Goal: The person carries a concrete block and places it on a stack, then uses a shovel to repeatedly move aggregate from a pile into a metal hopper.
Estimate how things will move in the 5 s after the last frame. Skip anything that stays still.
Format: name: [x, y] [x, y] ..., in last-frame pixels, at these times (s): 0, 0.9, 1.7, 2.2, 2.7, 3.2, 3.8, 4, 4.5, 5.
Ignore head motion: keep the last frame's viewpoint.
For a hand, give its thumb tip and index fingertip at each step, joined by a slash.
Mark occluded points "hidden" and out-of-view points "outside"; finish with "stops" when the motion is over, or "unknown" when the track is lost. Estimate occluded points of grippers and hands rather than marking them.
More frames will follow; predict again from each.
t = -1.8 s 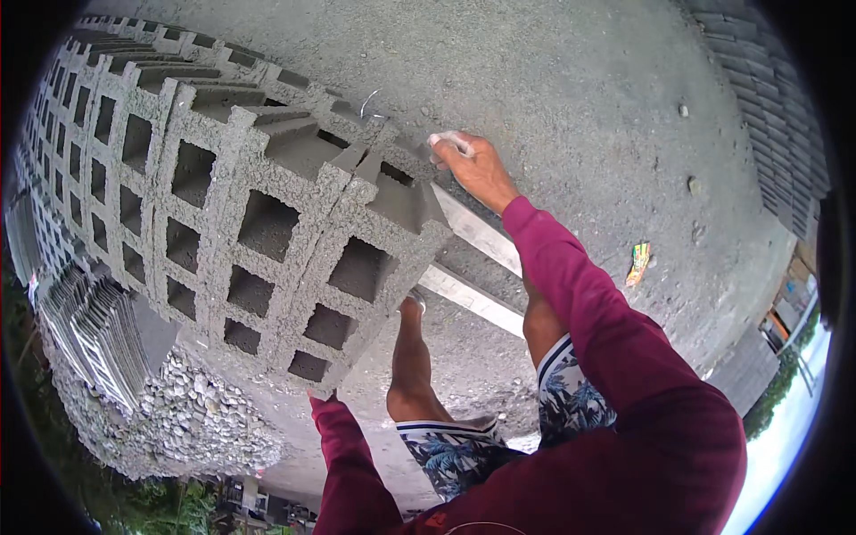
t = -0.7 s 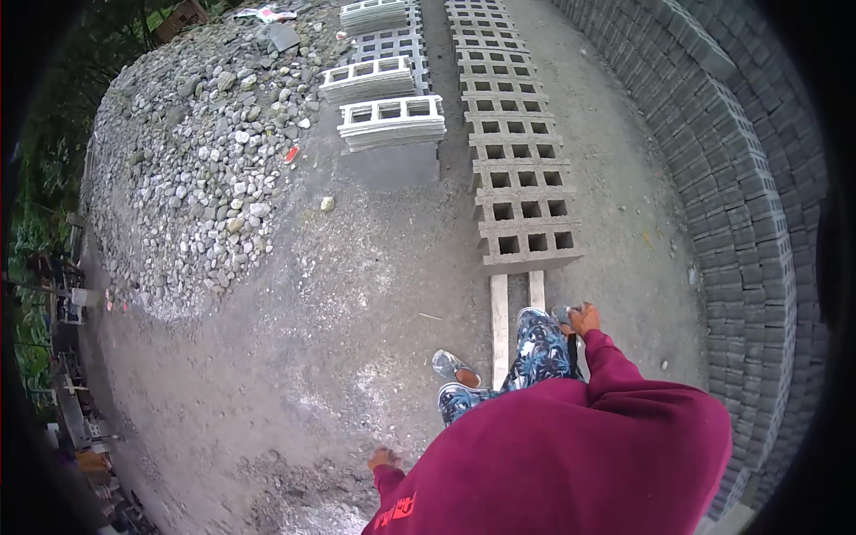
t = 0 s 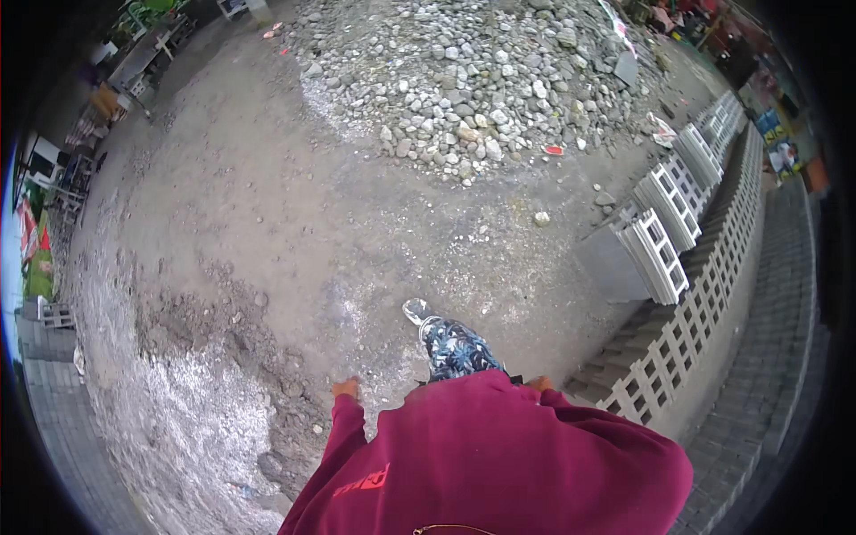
left hand: [353, 378]/[352, 380] [248, 248]/[252, 250] [209, 150]/[213, 152] [197, 89]/[199, 91] [200, 78]/[201, 81] [192, 75]/[194, 76] [207, 29]/[210, 28] [211, 20]/[217, 18] [196, 34]/[199, 34] [197, 43]/[198, 45]
right hand: [524, 392]/[527, 388] [335, 144]/[339, 148] [246, 67]/[246, 69] [282, 68]/[283, 73] [241, 38]/[243, 41] [229, 35]/[232, 36] [227, 15]/[229, 18] [208, 9]/[208, 12] [242, 17]/[243, 16] [236, 14]/[239, 16]

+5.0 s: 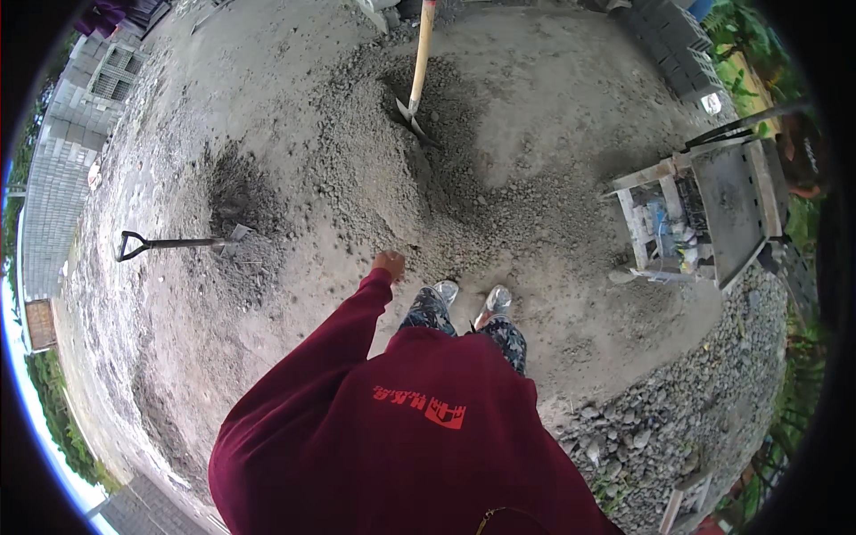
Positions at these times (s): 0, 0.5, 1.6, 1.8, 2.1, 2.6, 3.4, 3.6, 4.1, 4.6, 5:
wooden shovel with red D-handle: [421, 64] [421, 64] [421, 64] [421, 64] [418, 59] [458, 10] [397, 1] [371, 3] outside outside outside
left hand: [402, 256]/[401, 260] [414, 268]/[419, 273] [411, 122]/[413, 132] [400, 61]/[405, 75] [413, 52]/[424, 61] [432, 48]/[435, 53] [416, 45]/[419, 47] [397, 42]/[400, 42] [342, 15]/[344, 17] [330, 8]/[331, 8] [340, 9]/[338, 8]
right hand: [541, 383]/[537, 384] [615, 282]/[612, 284] [569, 101]/[564, 104] [586, 81]/[582, 86] [577, 18]/[576, 26] outside outside outside outside outside outside

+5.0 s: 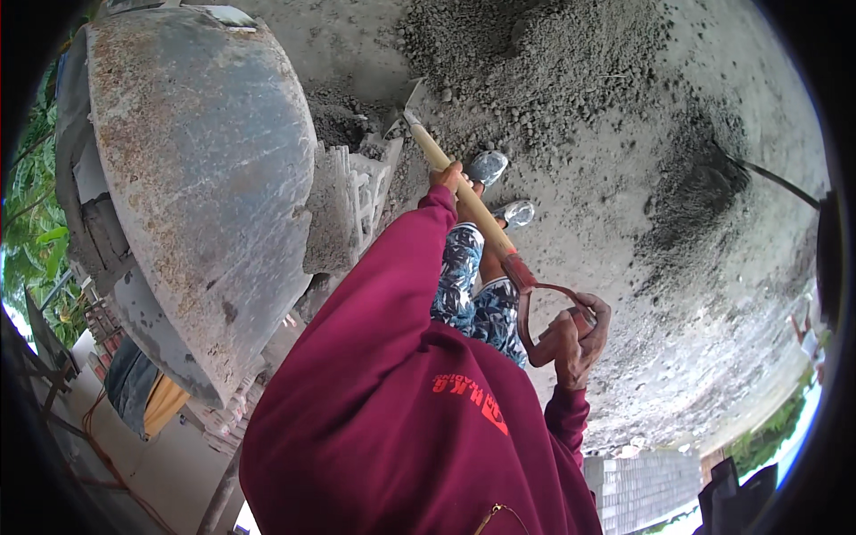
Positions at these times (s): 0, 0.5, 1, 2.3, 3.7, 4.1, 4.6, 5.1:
wooden shovel with red D-handle: [471, 201] [503, 264] [525, 353] [561, 331] [523, 370] [517, 426] [528, 443] [555, 386]
left hand: [464, 164]/[462, 172] [505, 218]/[502, 214] [533, 292]/[531, 296] [555, 262]/[541, 254] [532, 318]/[533, 312] [522, 391]/[522, 387] [543, 389]/[533, 381] [566, 330]/[563, 331]
right hand: [571, 319]/[586, 302] [588, 395]/[602, 380] [591, 450]/[603, 441] [606, 414]/[608, 405] [537, 451]/[540, 445] [527, 489]/[528, 486] [540, 504]/[542, 498] [520, 476]/[522, 474]

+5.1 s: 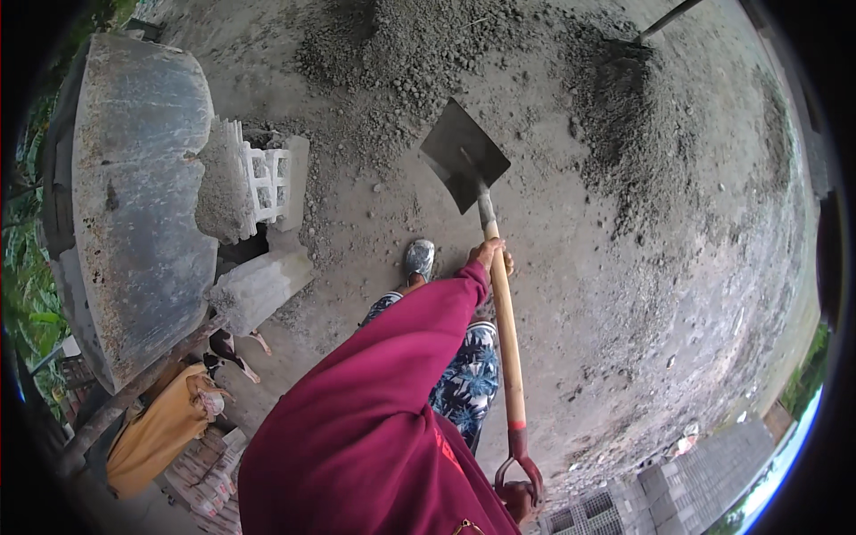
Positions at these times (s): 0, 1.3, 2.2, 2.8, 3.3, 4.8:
wooden shovel with red D-handle: [502, 294] [397, 119] [458, 256] [357, 112] [349, 61] [314, 65]
left hand: [502, 239]/[502, 247] [403, 101]/[399, 104] [458, 237]/[455, 241] [363, 99]/[362, 100] [344, 34]/[324, 32] [314, 53]/[306, 59]
right hand: [515, 483]/[521, 480] [446, 258]/[435, 258] [541, 405]/[535, 402] [386, 200]/[382, 205] [393, 161]/[384, 162] [356, 135]/[349, 140]

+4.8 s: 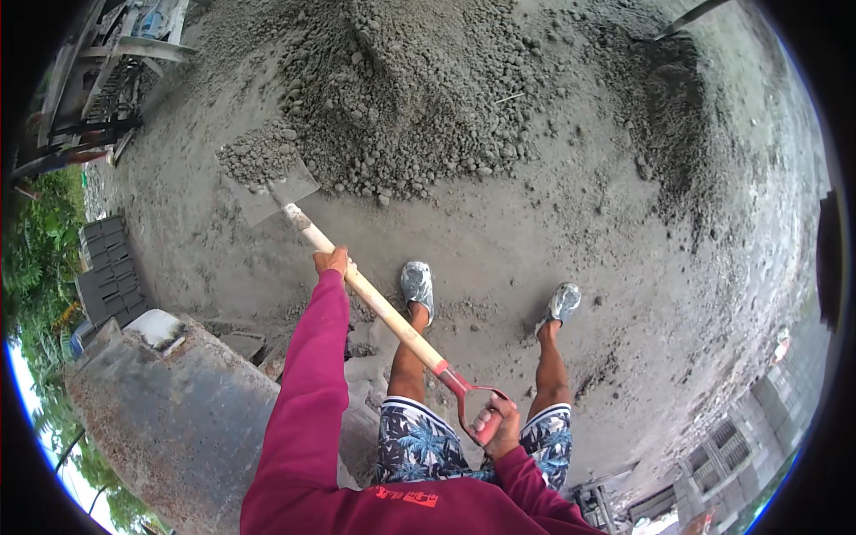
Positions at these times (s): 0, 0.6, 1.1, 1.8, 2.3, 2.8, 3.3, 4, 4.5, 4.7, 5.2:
wooden shovel with red D-handle: [368, 292] [539, 307] [580, 246] [447, 240] [550, 318] [501, 241] [429, 261] [654, 269] [530, 86] [471, 119] [446, 133]
left hand: [340, 246]/[332, 252] [495, 242]/[492, 247] [557, 203]/[553, 208] [398, 178]/[377, 183] [524, 271]/[521, 276] [466, 192]/[463, 198] [381, 208]/[379, 216] [632, 221]/[628, 226] [470, 56]/[470, 60] [411, 94]/[412, 99] [352, 95]/[345, 109]
right hand: [499, 396]/[494, 404] [651, 424]/[645, 423] [685, 382]/[680, 385] [590, 366]/[583, 371] [657, 447]/[648, 445] [642, 353]/[636, 359] [607, 367]/[596, 372] [750, 433]/[743, 430] [722, 188]/[717, 195] [680, 211]/[676, 219] [677, 241]/[670, 248]

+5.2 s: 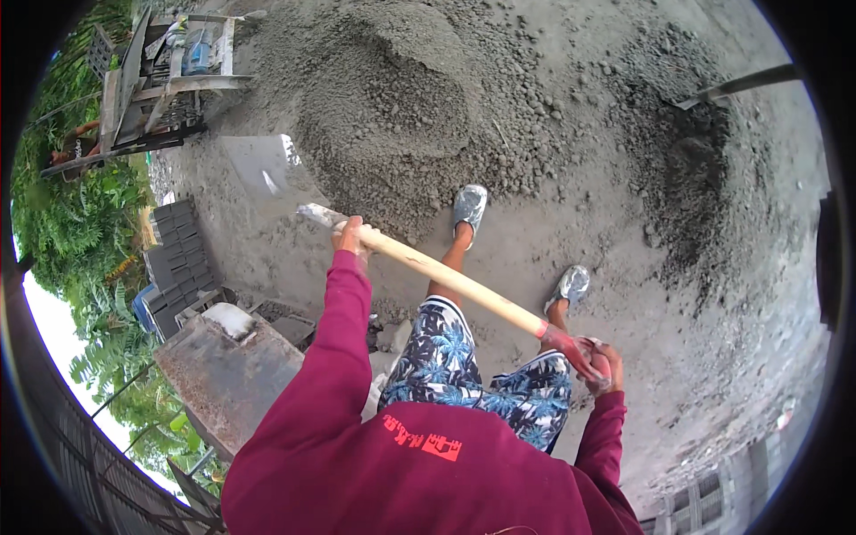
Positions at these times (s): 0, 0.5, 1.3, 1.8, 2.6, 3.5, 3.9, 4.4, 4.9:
wooden shovel with red D-handle: [421, 263] [638, 348] [453, 236] [534, 308] [389, 284] [209, 212] [132, 168] [84, 166] [121, 177]
left hand: [367, 216]/[364, 221] [635, 312]/[633, 316] [438, 184]/[437, 195] [538, 254]/[534, 262] [384, 238]/[383, 243] [223, 183]/[225, 186] [132, 150]/[134, 152] [82, 125]/[86, 126] [100, 156]/[104, 157]
right hand: [601, 352]/[592, 355] [668, 489]/[668, 484] [587, 412]/[579, 408] [604, 470]/[596, 472] [462, 452]/[457, 445] [186, 252]/[189, 259] [113, 241]/[117, 249] [98, 238]/[97, 238] [165, 269]/[171, 266]

